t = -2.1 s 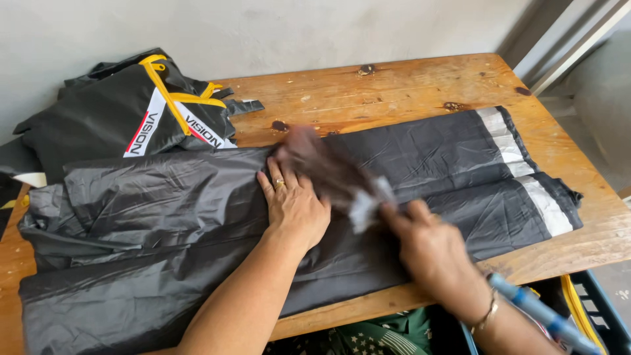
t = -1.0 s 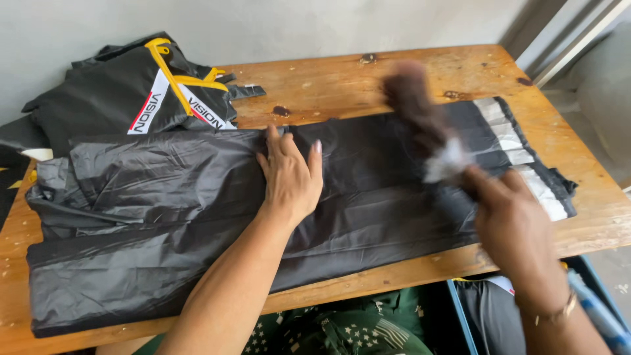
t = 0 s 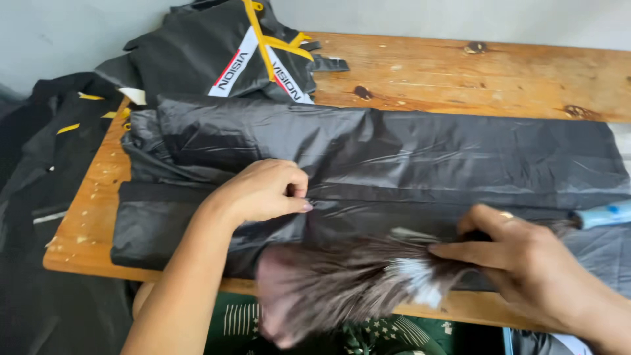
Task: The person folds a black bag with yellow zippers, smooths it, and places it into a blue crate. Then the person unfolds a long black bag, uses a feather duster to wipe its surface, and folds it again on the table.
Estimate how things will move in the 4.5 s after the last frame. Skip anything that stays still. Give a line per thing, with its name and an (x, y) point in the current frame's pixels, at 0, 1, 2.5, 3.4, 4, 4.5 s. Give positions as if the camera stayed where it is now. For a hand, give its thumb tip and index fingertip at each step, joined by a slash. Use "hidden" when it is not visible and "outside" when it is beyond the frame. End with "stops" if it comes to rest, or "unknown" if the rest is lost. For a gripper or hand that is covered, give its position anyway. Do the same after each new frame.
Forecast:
long black bag with silver stripe: (375, 197) (394, 197) stops
feather duster with blue handle: (416, 279) (353, 216) (384, 137) (399, 257) (473, 181) (462, 182)
left hand: (308, 209)/(291, 204) (382, 234)/(350, 191) (360, 199)/(335, 192) (286, 138)/(271, 130) stops
right hand: (482, 248)/(436, 245) (403, 206)/(367, 190) (425, 149)/(403, 131) (470, 252)/(426, 226) (508, 214)/(491, 180) (507, 220)/(479, 187)

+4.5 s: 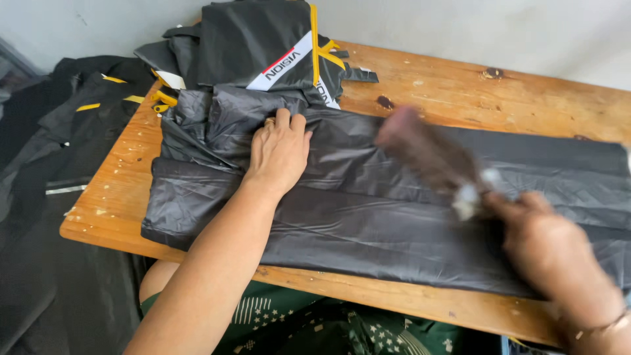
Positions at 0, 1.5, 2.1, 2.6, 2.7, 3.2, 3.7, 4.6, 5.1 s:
long black bag with silver stripe: (409, 202) (397, 199) (403, 200) (402, 196) (401, 200) (387, 228) (391, 225) (388, 209) (394, 219)
feather duster with blue handle: (473, 195) (536, 172) (553, 175) (593, 166) (572, 182) (459, 269) (418, 267) (343, 234) (496, 189)
left hand: (309, 133)/(297, 130) (402, 273)/(400, 217) (403, 270)/(391, 200) (378, 246)/(402, 251) (404, 278)/(415, 282) (410, 343)/(399, 337) (418, 328)/(402, 308) (413, 334)/(417, 307) (405, 326)/(415, 308)
right hand: (515, 235)/(489, 201) (576, 195)/(564, 172) (592, 206)/(584, 180) (626, 203)/(618, 172) unknown

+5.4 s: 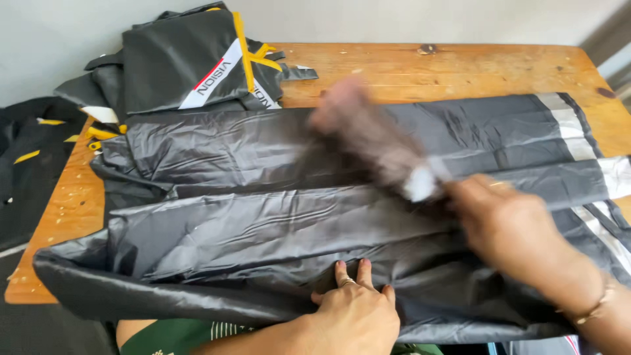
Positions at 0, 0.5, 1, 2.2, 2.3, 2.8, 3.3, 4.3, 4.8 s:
long black bag with silver stripe: (350, 212) (345, 211) (345, 210) (359, 207) (362, 209) (357, 206) (357, 199) (345, 195) (353, 196)
feather duster with blue handle: (422, 180) (455, 163) (418, 241) (423, 237) (446, 205) (419, 211) (510, 81) (405, 93) (405, 93)
left hand: (377, 314)/(390, 289) (372, 318)/(386, 292) (373, 318)/(378, 292) (377, 289)/(358, 276) (375, 281)/(353, 275) (369, 254)/(341, 244) (364, 239)/(339, 230) (367, 252)/(346, 241) (323, 207)/(303, 213)
right hand: (464, 208)/(454, 195) (473, 192)/(475, 172) (445, 246)/(418, 212) (440, 241)/(412, 207) (469, 215)/(443, 185) (446, 207)/(408, 180) (506, 87)/(501, 78) (449, 285)/(426, 221) (416, 200)/(444, 203)

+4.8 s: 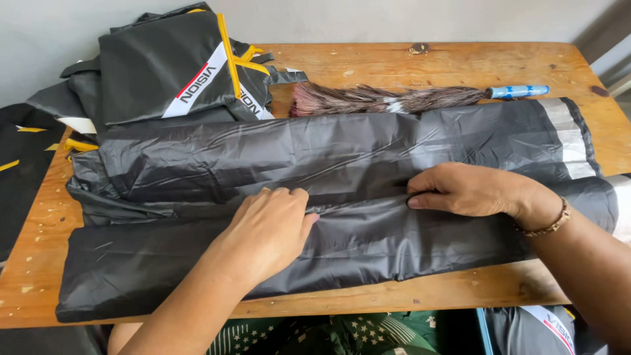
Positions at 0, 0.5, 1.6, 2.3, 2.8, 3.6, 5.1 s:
long black bag with silver stripe: (345, 202) (347, 198) (343, 195) (343, 193) (341, 193) (351, 190) (356, 222)
left hand: (313, 215)/(293, 221) (315, 199)/(294, 205) (303, 196)/(278, 210) (303, 206)/(277, 192) (361, 247)/(333, 199) (359, 247)/(339, 200) (286, 240)/(275, 234)
right hand: (409, 204)/(437, 207) (404, 177)/(427, 197) (362, 229)/(348, 200) (365, 227)/(351, 195) (374, 171)/(364, 158) (363, 131)/(355, 107) (393, 238)/(374, 223)

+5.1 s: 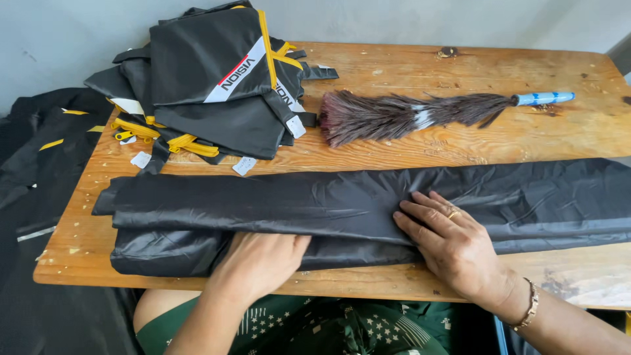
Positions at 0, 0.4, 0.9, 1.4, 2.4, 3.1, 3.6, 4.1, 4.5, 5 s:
long black bag with silver stripe: (380, 215) (382, 213) (380, 212) (375, 212) (375, 213) (390, 205) (386, 212) (384, 211) (384, 207) (384, 204)
left hand: (310, 227)/(299, 222) (301, 235)/(278, 251) (346, 183)/(351, 196) (344, 202)/(344, 201) (352, 211)/(363, 194) (393, 257)/(373, 227) (330, 217)/(320, 227) (347, 239)/(305, 221) (320, 225)/(304, 224) (387, 256)/(359, 236)
right hand: (415, 232)/(397, 216) (419, 229)/(400, 212) (398, 248)/(396, 223) (362, 270)/(373, 241) (488, 236)/(488, 232) (400, 196)/(394, 189) (402, 209)/(394, 202) (399, 209)/(393, 201) (393, 208)/(391, 198) (399, 215)/(393, 209)

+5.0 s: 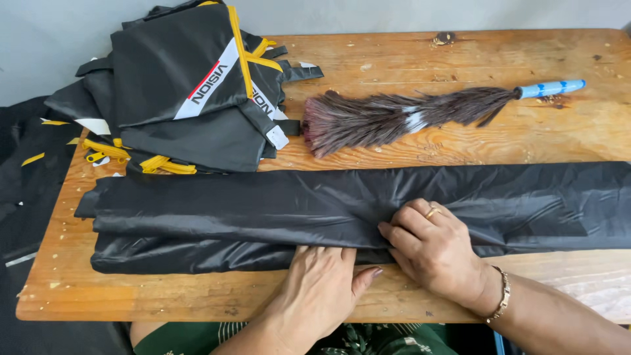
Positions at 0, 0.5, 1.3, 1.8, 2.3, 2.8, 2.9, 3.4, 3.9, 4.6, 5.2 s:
long black bag with silver stripe: (375, 217) (369, 214) (371, 213) (370, 211) (383, 215) (391, 221) (391, 221) (425, 237) (419, 244) (423, 249) (423, 249)
left hand: (380, 271)/(351, 249) (370, 262)/(346, 248) (375, 205)/(353, 170) (355, 198)/(344, 164) (381, 230)/(364, 177) (383, 239)/(348, 179) (379, 243)/(353, 182) (394, 259)/(364, 189) (374, 283)/(368, 210) (313, 229)/(311, 204) (415, 266)/(366, 197)
right hand: (389, 232)/(383, 226) (383, 238)/(383, 234) (365, 254)/(392, 256) (344, 327)/(333, 264) (388, 298)/(377, 264) (363, 263)/(363, 192) (364, 241)/(362, 182) (422, 256)/(423, 194) (411, 270)/(415, 201) (402, 282)/(386, 245) (398, 284)/(387, 248)

